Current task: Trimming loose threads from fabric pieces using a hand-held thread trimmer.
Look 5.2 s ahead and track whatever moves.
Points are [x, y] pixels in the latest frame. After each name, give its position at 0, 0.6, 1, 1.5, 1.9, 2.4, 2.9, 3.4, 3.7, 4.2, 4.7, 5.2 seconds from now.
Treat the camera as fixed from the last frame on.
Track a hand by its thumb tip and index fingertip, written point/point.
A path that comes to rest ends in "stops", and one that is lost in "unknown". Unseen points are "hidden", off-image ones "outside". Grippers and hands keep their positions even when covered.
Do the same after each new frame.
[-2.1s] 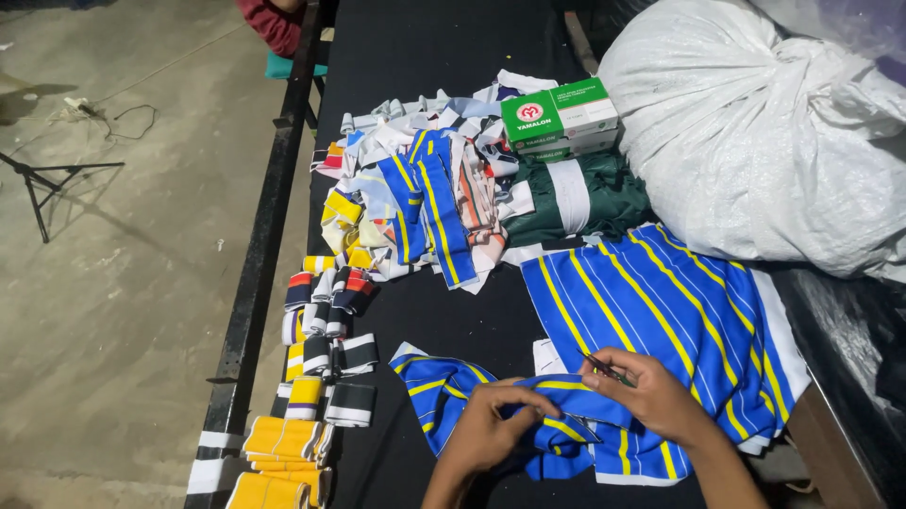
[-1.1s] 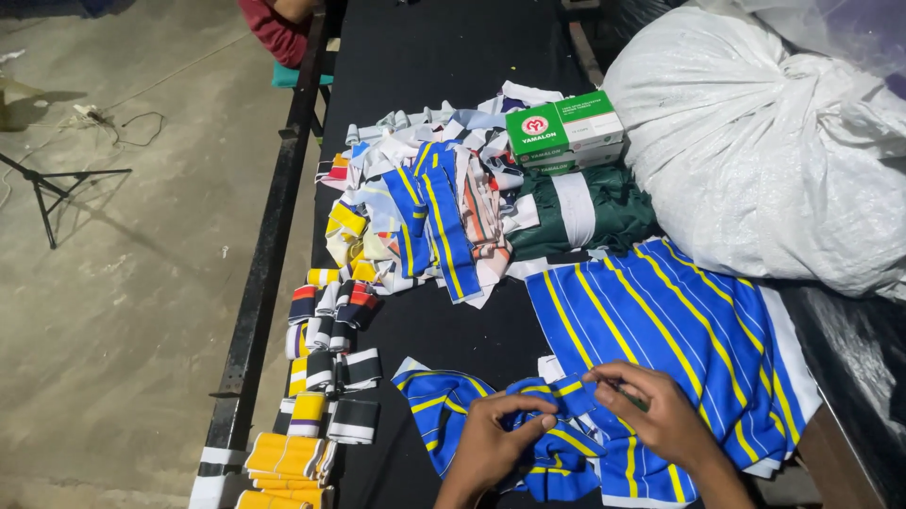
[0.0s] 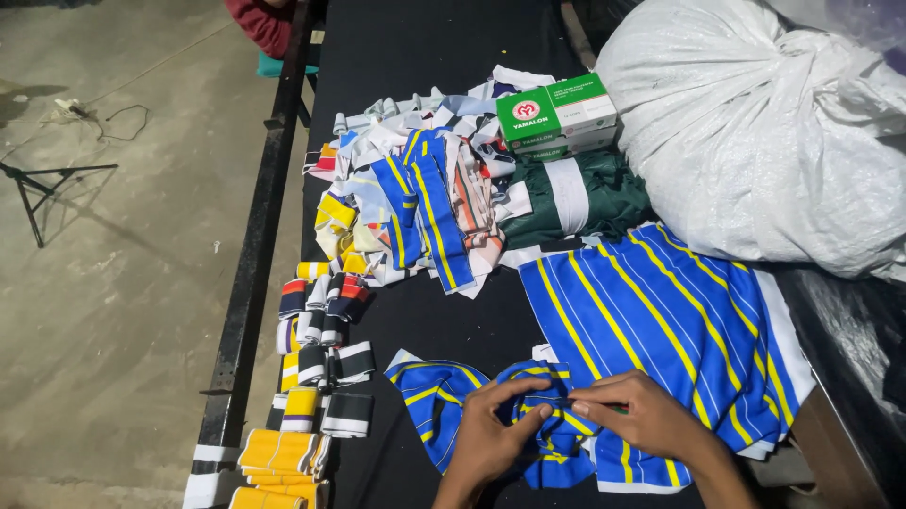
right hand: [576, 410]/[561, 398] [574, 410]/[560, 403] [576, 411]/[562, 396] [571, 411]/[556, 408] [574, 412]/[560, 404] [569, 414]/[555, 405] [572, 415]/[559, 403] [566, 417]/[551, 414] [567, 417]/[552, 412] [564, 418]/[560, 425] [567, 419]/[556, 417] [563, 417]/[562, 427]

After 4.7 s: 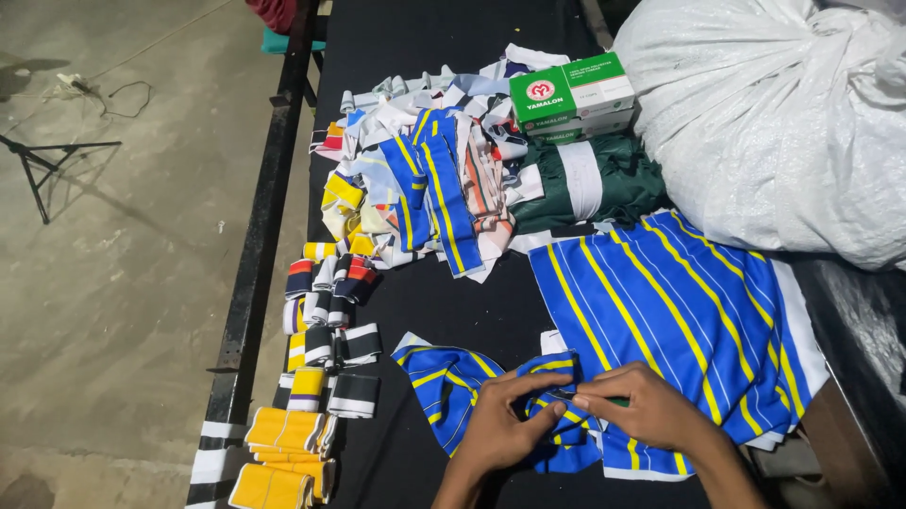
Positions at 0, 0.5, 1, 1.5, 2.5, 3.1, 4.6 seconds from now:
small thread trimmer: [599, 399] [594, 399] [596, 401] [596, 401] [615, 385] [620, 368] [598, 389]
left hand: [564, 404]/[571, 379] [565, 405]/[572, 379] [569, 406]/[573, 375] [565, 408]/[572, 376] [545, 390]/[534, 391] [524, 382]/[548, 394] [546, 390]/[548, 380]
right hand: [573, 407]/[563, 404] [570, 405]/[568, 414] [570, 405]/[564, 409] [572, 407]/[559, 403] [589, 395]/[598, 399] [587, 369]/[591, 360] [572, 390]/[560, 381]

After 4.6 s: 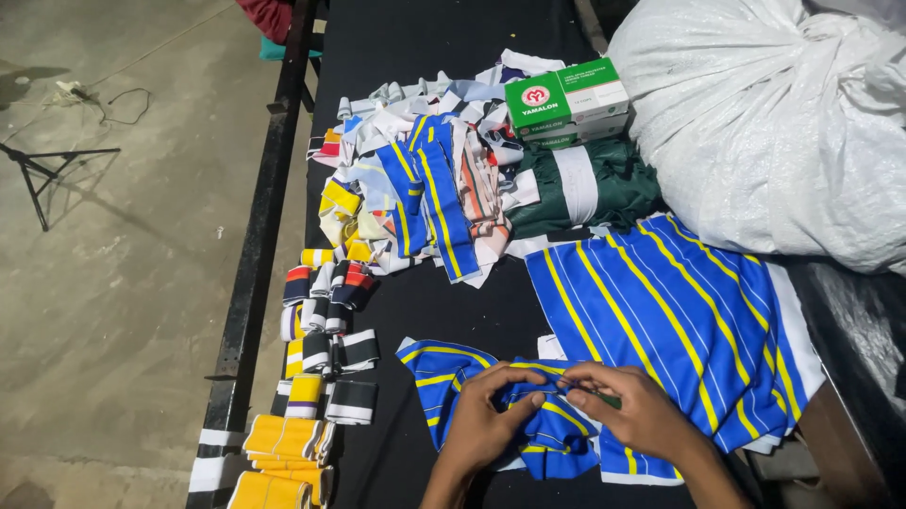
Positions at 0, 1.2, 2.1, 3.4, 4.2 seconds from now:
left hand: [544, 396]/[546, 386] [551, 403]/[554, 375] [558, 407]/[564, 379] [560, 409]/[567, 383] [562, 412]/[570, 386]
right hand: [570, 396]/[558, 387] [578, 409]/[563, 390] [578, 408]/[564, 393] [578, 410]/[562, 400] [575, 413]/[562, 411]

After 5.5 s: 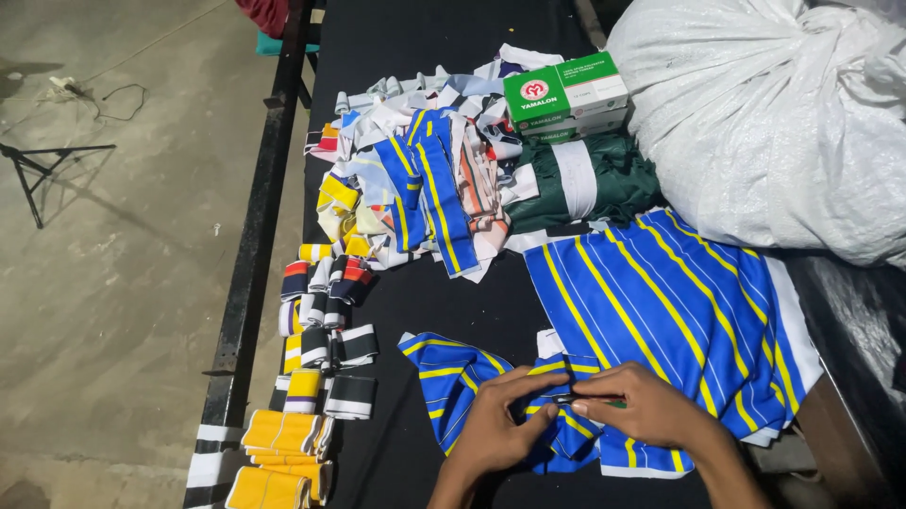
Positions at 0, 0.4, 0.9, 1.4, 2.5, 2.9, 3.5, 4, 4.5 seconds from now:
right hand: [574, 409]/[561, 397] [570, 406]/[586, 425] stops

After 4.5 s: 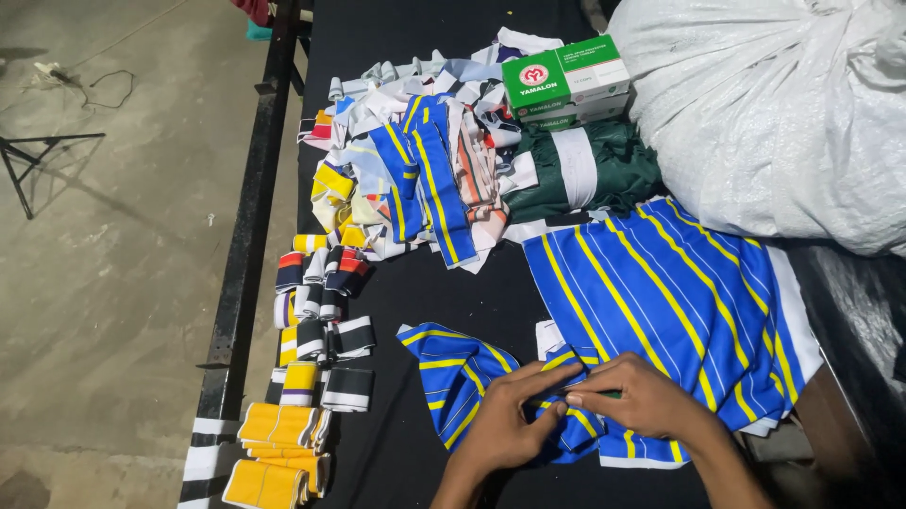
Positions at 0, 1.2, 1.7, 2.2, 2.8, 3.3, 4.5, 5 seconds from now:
small thread trimmer: [595, 392] [590, 397] [590, 396] [592, 396] [593, 379] [606, 382] [605, 363] [609, 357]
left hand: [564, 402]/[578, 364] [565, 404]/[581, 364] [561, 402]/[579, 358] [560, 404]/[576, 360] [553, 394]/[561, 363] [547, 383]/[544, 373] [530, 376]/[515, 374] [530, 375]/[546, 377]
right hand: [567, 400]/[588, 417] [561, 405]/[558, 410] [562, 408]/[561, 408] [576, 411]/[562, 393] [567, 389]/[562, 378] [587, 398]/[587, 392] [584, 372]/[572, 350] [584, 363]/[579, 338]

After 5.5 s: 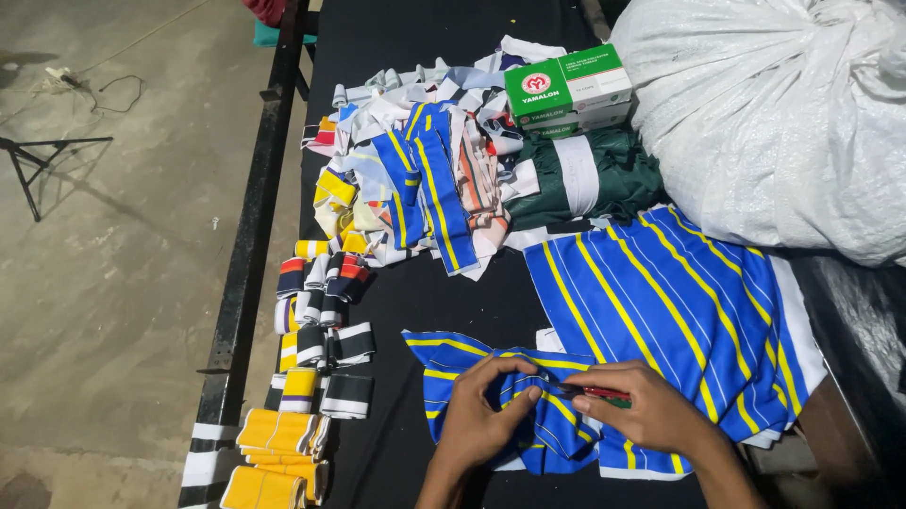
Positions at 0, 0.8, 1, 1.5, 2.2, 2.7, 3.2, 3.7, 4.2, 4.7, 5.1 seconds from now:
small thread trimmer: [595, 393] [600, 393] [599, 393] [600, 395] [597, 400] [602, 399] [602, 401] [626, 369] [609, 377] [619, 358] [621, 372]
left hand: [539, 386]/[535, 371] [555, 401]/[555, 380] [556, 402]/[556, 381] [554, 399]/[556, 384] [562, 412]/[564, 393] [564, 410]/[565, 390] [565, 414]/[568, 393] [526, 397]/[544, 398] [541, 393]/[541, 365] [518, 376]/[505, 384] [501, 373]/[539, 373]
right hand: [575, 402]/[559, 383] [576, 401]/[561, 385] [575, 400]/[561, 384] [580, 402]/[565, 389] [573, 409]/[560, 396] [579, 408]/[564, 397] [579, 407]/[570, 405] [599, 372]/[580, 355] [580, 388]/[576, 383] [594, 374]/[590, 368] [595, 380]/[582, 381]

